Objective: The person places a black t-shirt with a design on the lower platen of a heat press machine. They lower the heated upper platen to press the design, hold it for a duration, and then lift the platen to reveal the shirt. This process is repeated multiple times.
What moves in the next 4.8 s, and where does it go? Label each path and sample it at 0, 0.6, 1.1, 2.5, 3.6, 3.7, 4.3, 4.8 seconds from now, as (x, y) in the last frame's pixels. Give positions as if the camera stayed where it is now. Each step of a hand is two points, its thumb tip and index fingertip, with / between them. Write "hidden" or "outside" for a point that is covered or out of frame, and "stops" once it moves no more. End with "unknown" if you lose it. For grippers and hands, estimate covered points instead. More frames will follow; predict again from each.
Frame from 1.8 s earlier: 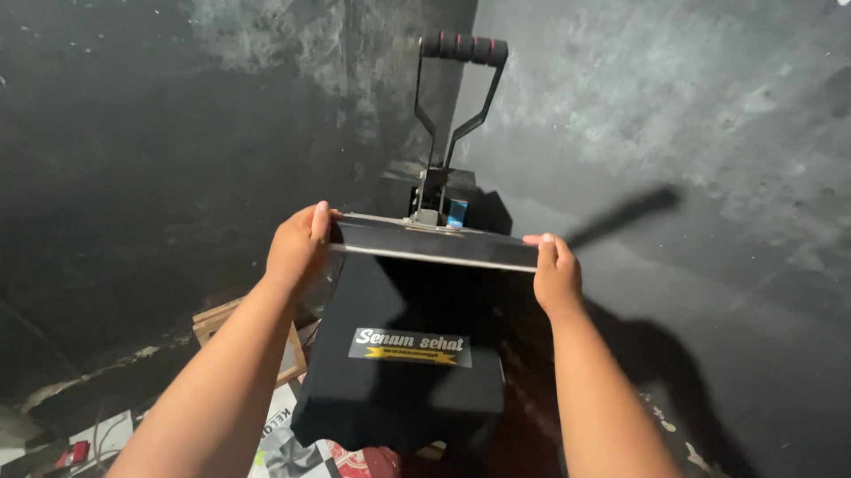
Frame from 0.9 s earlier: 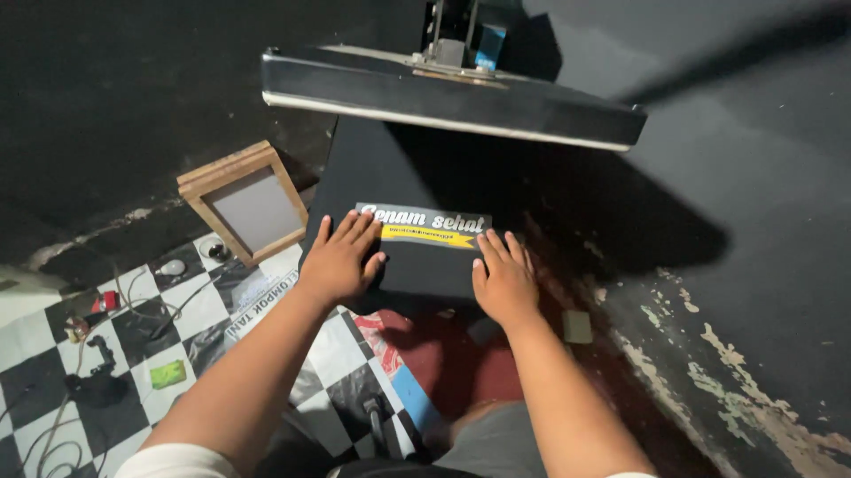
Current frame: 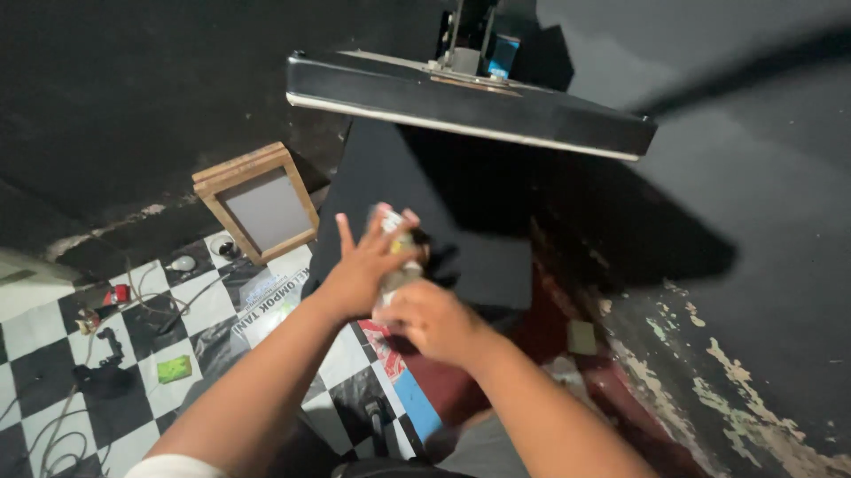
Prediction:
"Senam sehat" design transfer sheet: (396, 255) (429, 236) (430, 202) (428, 206) (428, 206) (428, 206) (428, 206) (423, 211)
black t-shirt: (432, 223) (432, 223) (432, 223) (415, 241) (420, 228) stops
left hand: (391, 292)/(414, 244) (373, 243)/(366, 202) (397, 232)/(390, 205) (319, 281)/(317, 268) (309, 242)/(307, 250) (300, 237)/(294, 245) (334, 260)/(314, 225) (397, 280)/(393, 245)
right hand: (409, 304)/(394, 307) (484, 250)/(496, 229) (471, 242)/(480, 224) (522, 313)/(533, 296) (529, 280)/(534, 300) (530, 281)/(543, 297) (511, 270)/(521, 249) (472, 223)/(487, 218)

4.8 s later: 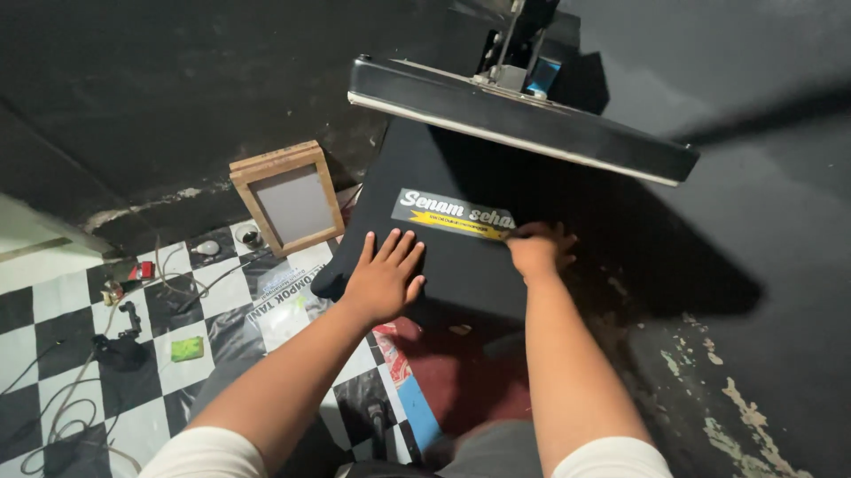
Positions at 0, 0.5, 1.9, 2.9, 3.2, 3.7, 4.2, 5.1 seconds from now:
"Senam sehat" design transfer sheet: (455, 215) (614, 239) (465, 215) stops
left hand: (423, 280)/(421, 246) (399, 204)/(381, 169) (432, 251)/(421, 215) (433, 253)/(418, 217) (432, 254)/(416, 215) (434, 251)/(414, 213) (433, 251)/(413, 211) (348, 237)/(340, 217)
right hand: (503, 230)/(518, 227) (603, 259)/(605, 251) (499, 261)/(505, 244) (505, 263)/(513, 248) (508, 264)/(517, 248) (510, 264)/(517, 248) (509, 265)/(520, 245) (564, 281)/(570, 265)

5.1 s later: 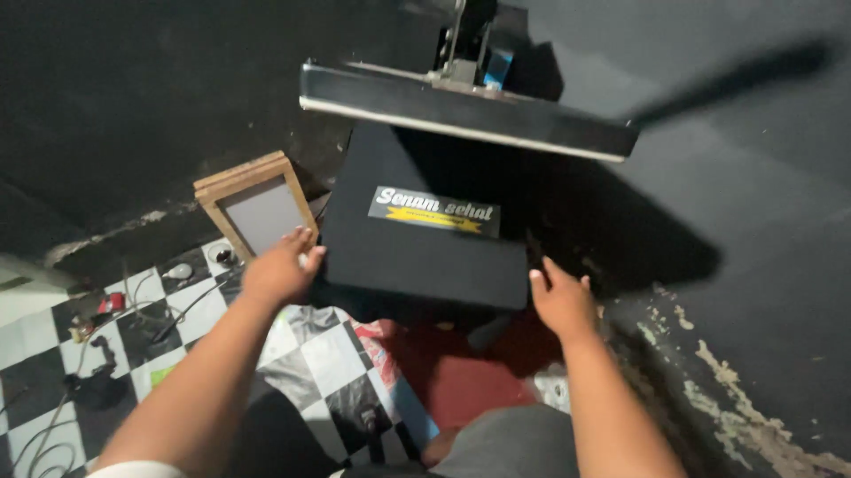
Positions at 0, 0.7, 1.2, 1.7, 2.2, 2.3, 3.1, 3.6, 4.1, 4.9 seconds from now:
black heat press upper platen with handle: (465, 109) (470, 114) (444, 178) (436, 195) stops
left hand: (320, 244)/(311, 225) (327, 76)/(315, 90) (327, 186)/(300, 212) (326, 238)/(314, 256) (378, 225)/(363, 189) (397, 226)/(386, 192) (404, 231)/(390, 187) (403, 236)/(392, 196) (403, 238)/(396, 199) (406, 237)/(392, 186)
right hand: (536, 268)/(541, 252) (610, 121)/(620, 141) (562, 233)/(568, 253) (536, 269)/(547, 283) (492, 245)/(499, 211) (485, 244)/(489, 208) (474, 248)/(492, 208) (471, 249)/(482, 212) (467, 253)/(477, 221) (474, 250)/(494, 205)

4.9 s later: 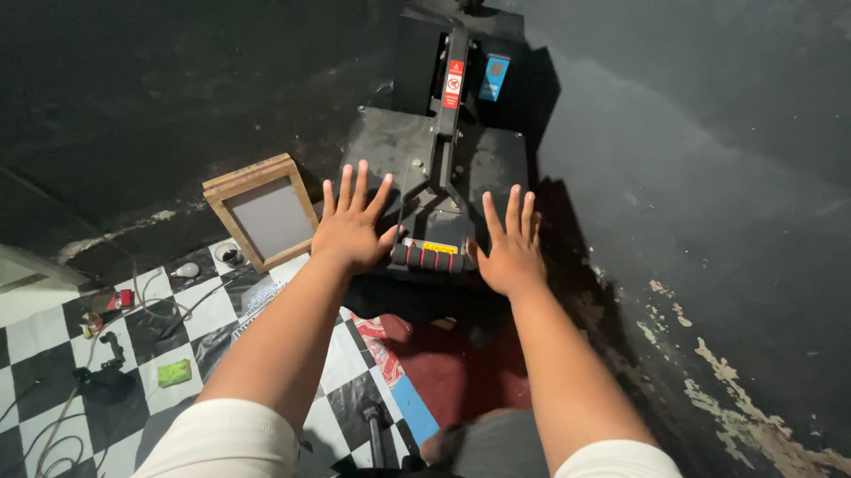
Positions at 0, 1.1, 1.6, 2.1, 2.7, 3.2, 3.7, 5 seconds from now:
left hand: (401, 227)/(388, 179) (400, 228)/(394, 192) (400, 228)/(393, 193) (400, 228)/(395, 195) (401, 228)/(393, 189) (402, 227)/(394, 196) (402, 227)/(395, 188) (403, 226)/(390, 179)
right hand: (468, 239)/(487, 196) (463, 241)/(473, 212) (465, 240)/(475, 206) (460, 241)/(474, 207) (464, 242)/(477, 200) (465, 242)/(474, 212) (469, 240)/(479, 201) (470, 237)/(489, 195)

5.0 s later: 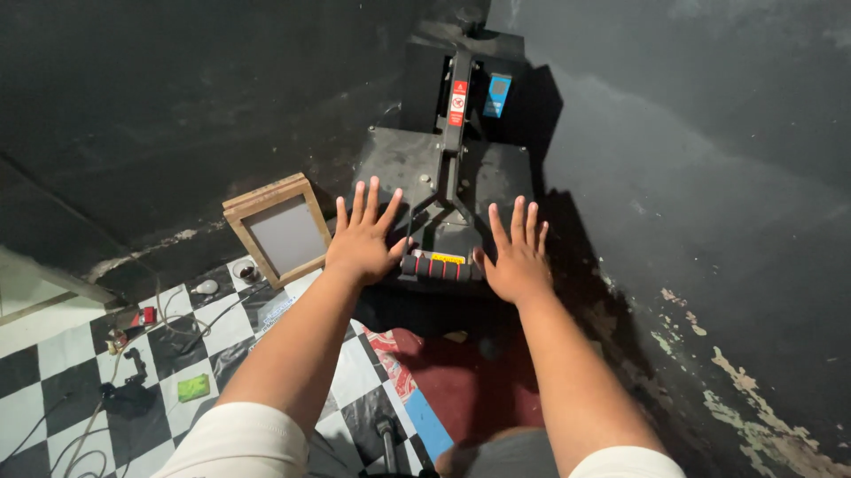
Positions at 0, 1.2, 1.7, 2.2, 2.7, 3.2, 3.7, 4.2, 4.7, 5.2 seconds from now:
left hand: (411, 239)/(399, 194) (409, 242)/(403, 207) (407, 240)/(400, 210) (403, 238)/(400, 213) (428, 284)/(432, 246) (394, 287)/(393, 252) (395, 229)/(392, 207) (379, 231)/(360, 208) (428, 296)/(425, 269) (380, 266)/(367, 240)
right hand: (477, 249)/(494, 207) (470, 251)/(479, 219) (472, 249)/(483, 219) (478, 251)/(479, 220) (432, 284)/(435, 249) (469, 295)/(484, 262) (475, 244)/(483, 224) (500, 250)/(521, 233) (447, 293)/(458, 290) (483, 285)/(494, 255)

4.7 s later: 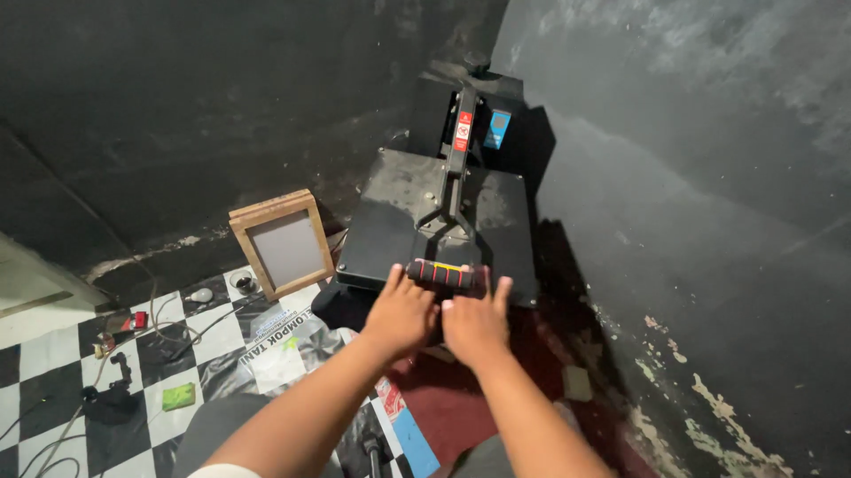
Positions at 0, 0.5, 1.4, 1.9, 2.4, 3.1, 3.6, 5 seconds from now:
left hand: (432, 307)/(429, 282) (388, 276)/(376, 251) (403, 247)/(397, 225) (401, 246)/(396, 226) (400, 245)/(394, 225) (402, 244)/(393, 225) (400, 253)/(392, 226) (403, 252)/(392, 225)
right hand: (451, 303)/(461, 302) (486, 298)/(496, 271) (426, 284)/(430, 269) (437, 281)/(441, 278) (438, 274)/(441, 277) (437, 276)/(442, 275) (436, 276)/(441, 277) (430, 276)/(444, 257)

